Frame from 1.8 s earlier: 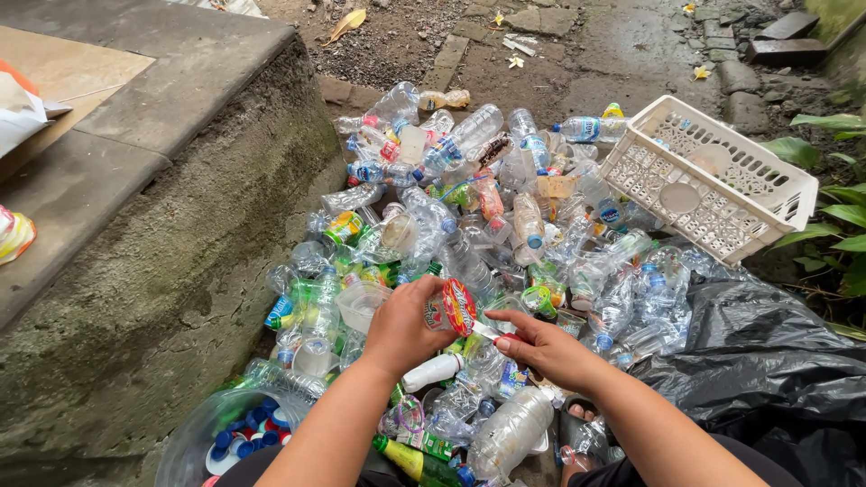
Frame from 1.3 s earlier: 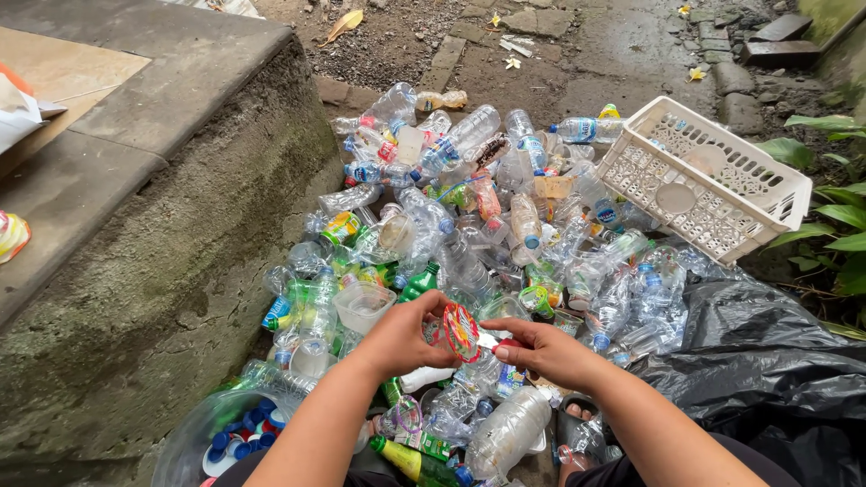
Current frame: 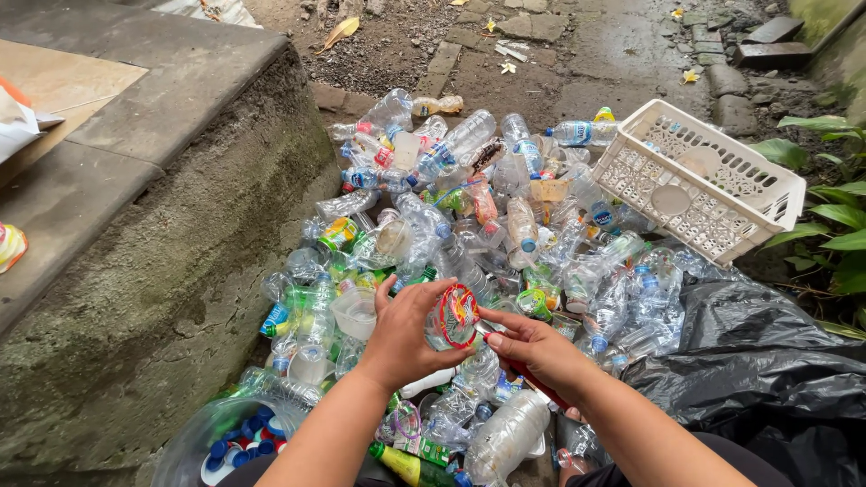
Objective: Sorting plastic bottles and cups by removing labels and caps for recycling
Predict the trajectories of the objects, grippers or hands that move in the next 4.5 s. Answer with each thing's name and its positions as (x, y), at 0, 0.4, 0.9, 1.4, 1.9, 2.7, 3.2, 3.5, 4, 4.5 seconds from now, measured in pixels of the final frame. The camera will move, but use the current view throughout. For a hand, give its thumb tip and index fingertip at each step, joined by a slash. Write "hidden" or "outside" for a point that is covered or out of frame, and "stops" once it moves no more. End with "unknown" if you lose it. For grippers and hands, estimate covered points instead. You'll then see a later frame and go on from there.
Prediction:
red-handled knife: (521, 367) (498, 340) (501, 341) (496, 333) (491, 330) hidden hidden hidden (562, 297) (707, 386)
clear plastic cup with red rim: (451, 317) (443, 313) (441, 314) (440, 316) (434, 318) (419, 344) (420, 360) (424, 363) (462, 365) (479, 351)
red printed film lid: (460, 314) (452, 309) (453, 306) (457, 311) (461, 300) (455, 321) (459, 336) (463, 341) (553, 287) (655, 286)
left hand: (467, 353)/(456, 284) (459, 346)/(445, 288) (451, 352)/(443, 299) (450, 344)/(450, 311) (444, 342)/(446, 312) (422, 351)/(441, 339) (422, 346)/(442, 341) (427, 348)/(449, 354) (462, 377)/(480, 371) (486, 372)/(492, 346)
right hand: (493, 341)/(476, 315) (492, 348)/(475, 315) (497, 351)/(478, 315) (499, 336)/(477, 320) (498, 333)/(475, 308) (491, 345)/(469, 322) (490, 351)/(467, 332) (495, 359)/(472, 340) (568, 312)/(559, 291) (686, 336)/(654, 308)

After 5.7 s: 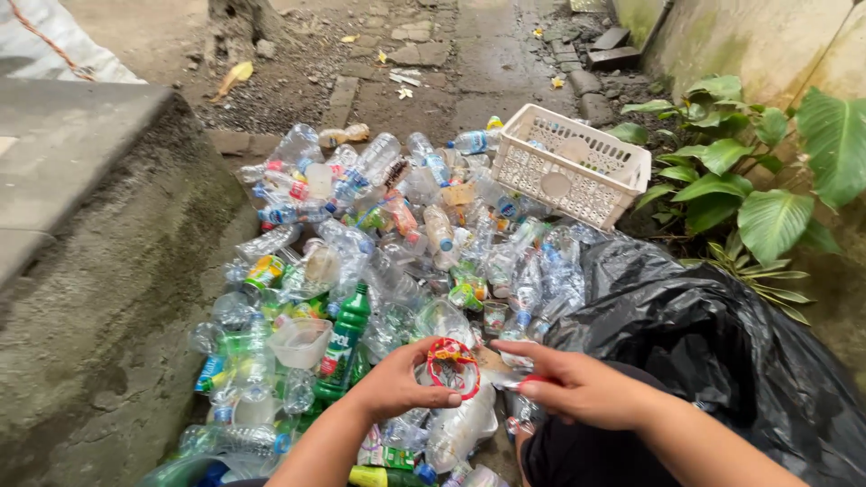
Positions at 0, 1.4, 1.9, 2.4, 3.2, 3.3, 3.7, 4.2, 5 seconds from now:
red-handled knife: (528, 383) (773, 406) (634, 465) outside (408, 449) (384, 464) (387, 452) (454, 327) (452, 367)
clear plastic cup with red rim: (448, 369) (393, 343) (354, 432) (318, 447) (304, 388) (308, 395) (306, 370) (366, 354) (401, 379)
clear plastic cup with purple rim: (371, 446) (371, 446) (371, 446) (371, 446) (371, 446) (351, 471) (351, 465) (380, 322) (412, 360)
left hand: (452, 400)/(461, 358) (404, 354)/(407, 333) (354, 414)/(368, 396) (308, 430)/(320, 409) (316, 382)/(306, 370) (305, 369)/(317, 367) (311, 345)/(311, 343) (394, 380)/(364, 344) (424, 411)/(399, 366)
right hand: (531, 390)/(502, 346) (762, 395)/(741, 398) (732, 433)/(703, 394) outside (400, 477)/(396, 475) (379, 485)/(377, 477) (379, 471)/(379, 470) (427, 332)/(421, 332) (424, 377)/(427, 351)

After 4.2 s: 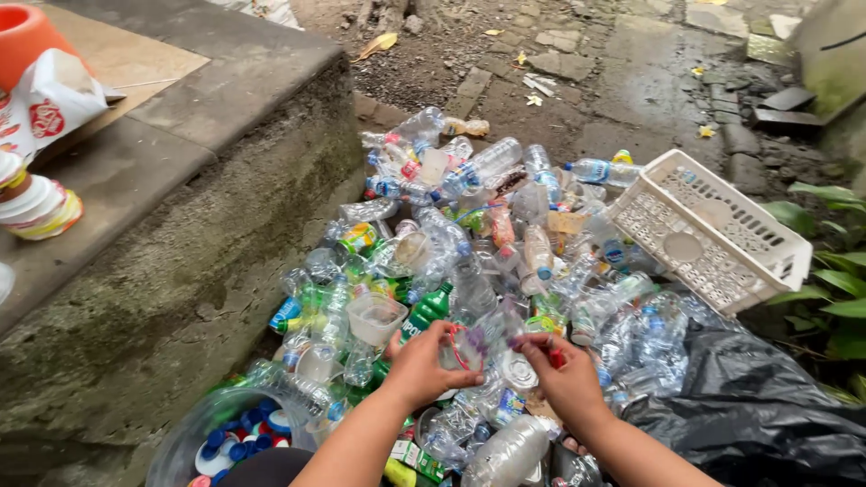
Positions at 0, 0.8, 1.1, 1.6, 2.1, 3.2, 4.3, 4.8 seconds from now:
red-handled knife: (555, 356) (537, 393) (535, 394) (526, 414) (595, 328) (576, 315) (600, 339) (616, 337)
clear plastic cup with red rim: (457, 349) (480, 385) (479, 394) (484, 411) (464, 385) (468, 361) (476, 412) (463, 408)
clear plastic cup with purple rim: (498, 329) (521, 374) (510, 387) (508, 404) (478, 377) (474, 357) (478, 411) (466, 405)
clear plastic cup with green rim: (577, 360) (577, 360) (577, 360) (577, 360) (574, 349) (545, 316) (549, 331) (569, 335)
left hand: (479, 385)/(455, 338) (496, 427)/(481, 371) (497, 437)/(478, 378) (508, 456)/(480, 407) (476, 411)/(456, 365) (485, 378)/(461, 331) (473, 374)/(459, 331) (455, 412)/(457, 380)
right hand: (524, 350)/(517, 347) (508, 394)/(512, 366) (504, 401)/(505, 377) (498, 418)/(496, 400) (584, 340)/(588, 348) (561, 328)/(557, 326) (574, 354)/(571, 342) (598, 351)/(600, 345)

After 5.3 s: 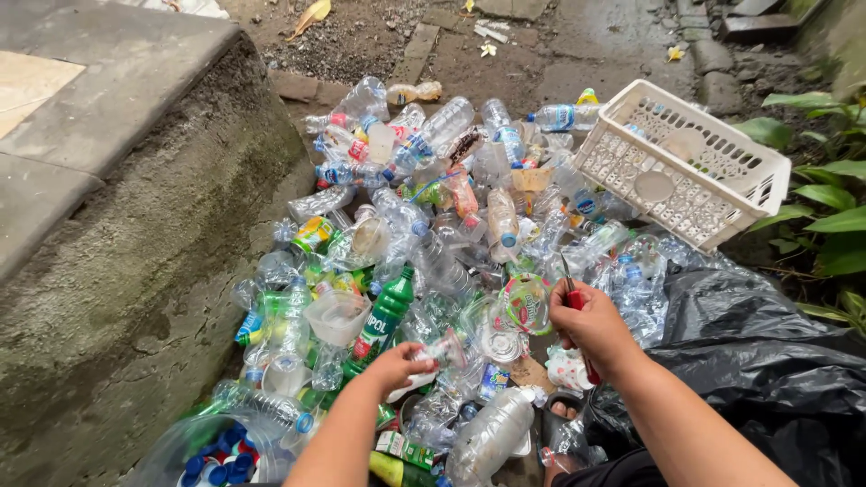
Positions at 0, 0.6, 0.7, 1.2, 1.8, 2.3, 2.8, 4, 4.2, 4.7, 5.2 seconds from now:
red-handled knife: (574, 300) (525, 321) (517, 322) (514, 325) (513, 331) (495, 349) (519, 323) (556, 311) (555, 306) (605, 291) (594, 301)
clear plastic cup with red rim: (436, 357) (429, 346) (432, 353) (426, 347) (435, 353) (437, 359) (451, 340) (484, 315) (484, 314) (433, 285) (389, 283)
clear plastic cup with purple rim: (445, 352) (440, 339) (440, 349) (433, 345) (442, 350) (445, 357) (459, 338) (492, 312) (492, 311) (439, 281) (393, 279)
clear plastic cup with green rim: (528, 304) (468, 328) (463, 339) (449, 342) (453, 353) (446, 362) (462, 340) (496, 314) (496, 311) (441, 280) (393, 277)
left hand: (433, 369)/(422, 349) (450, 389)/(440, 332) (460, 392)/(438, 341) (454, 377)/(427, 329) (457, 387)/(433, 335) (465, 391)/(438, 334) (481, 370)/(449, 314) (513, 344)/(480, 294) (518, 337)/(482, 289) (475, 307)/(427, 264) (429, 299)/(383, 267)
right hand: (553, 319)/(555, 313) (503, 340)/(500, 328) (496, 345)/(492, 334) (481, 339)/(482, 312) (471, 357)/(476, 314) (457, 370)/(459, 327) (473, 361)/(472, 308) (511, 335)/(509, 287) (510, 328)/(510, 280) (561, 275)/(558, 261) (572, 309)/(575, 309)

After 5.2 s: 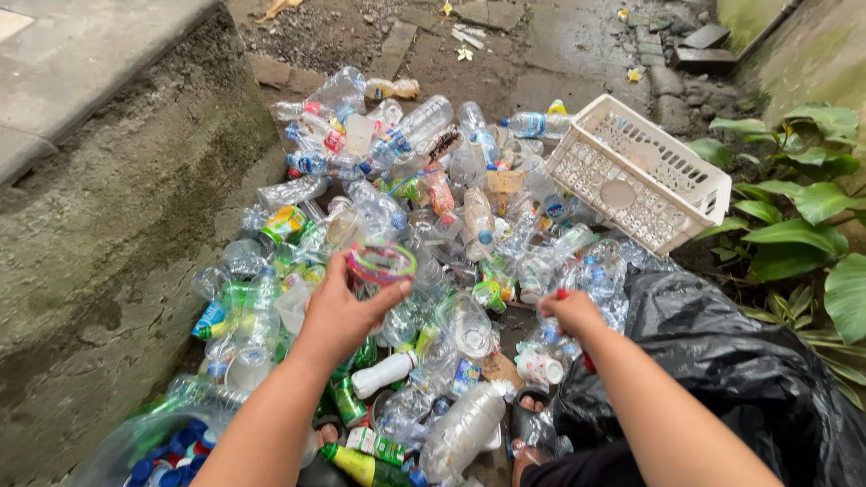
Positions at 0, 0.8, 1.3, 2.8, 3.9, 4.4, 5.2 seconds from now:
red-handled knife: (563, 298) (504, 288) (515, 302) (506, 278) hidden hidden (472, 345)
clear plastic cup with red rim: (376, 269) (358, 313) (351, 301) (145, 376) outside outside outside
clear plastic cup with purple rim: (380, 265) (363, 320) (357, 307) (161, 325) outside outside outside
clear plastic cup with green rim: (386, 261) (369, 322) (364, 309) (198, 287) outside outside hidden
plastic cup with green lid: (492, 291) (492, 291) (483, 291) (424, 302) hidden hidden outside
left hand: (416, 287)/(366, 255) (351, 331)/(346, 300) (364, 346)/(342, 285) (189, 315)/(205, 284) outside outside (408, 316)/(391, 304)
right hand: (543, 305)/(545, 305) (497, 293)/(509, 286) (495, 305)/(506, 312) (482, 296)/(480, 291) unknown

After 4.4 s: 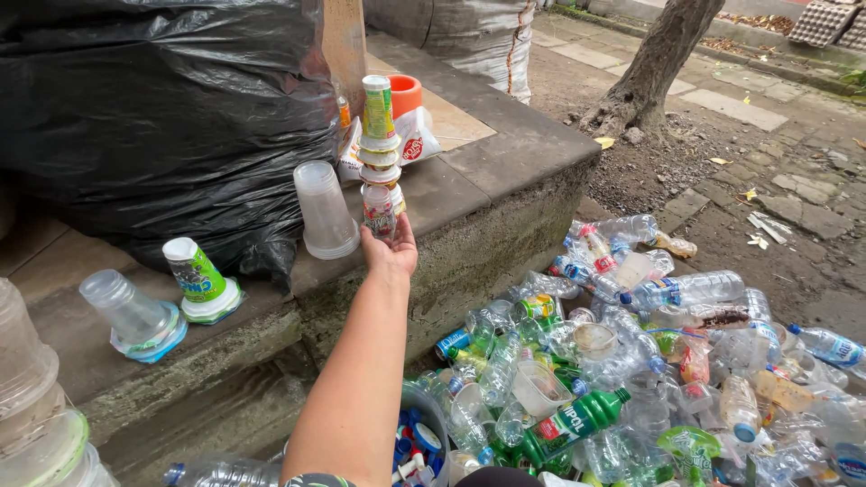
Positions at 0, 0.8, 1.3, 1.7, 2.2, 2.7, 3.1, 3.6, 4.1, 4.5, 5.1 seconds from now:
clear plastic cup with red rim: (380, 214) (365, 240) stops
clear plastic cup with purple rim: (382, 226) (361, 249) stops
plastic cup with green lid: hidden (692, 445) (681, 456) (710, 443) (707, 451) (705, 457) (708, 466) (690, 464) (679, 457) (687, 475) (678, 486)
left hand: (357, 223)/(383, 233) (717, 463)/(667, 438) (702, 447)/(684, 440) outside/(721, 417) (702, 481)/(737, 424) (693, 483)/(744, 435) outside/(749, 441) outside/(721, 434) outside/(702, 430) outside/(710, 464) outside

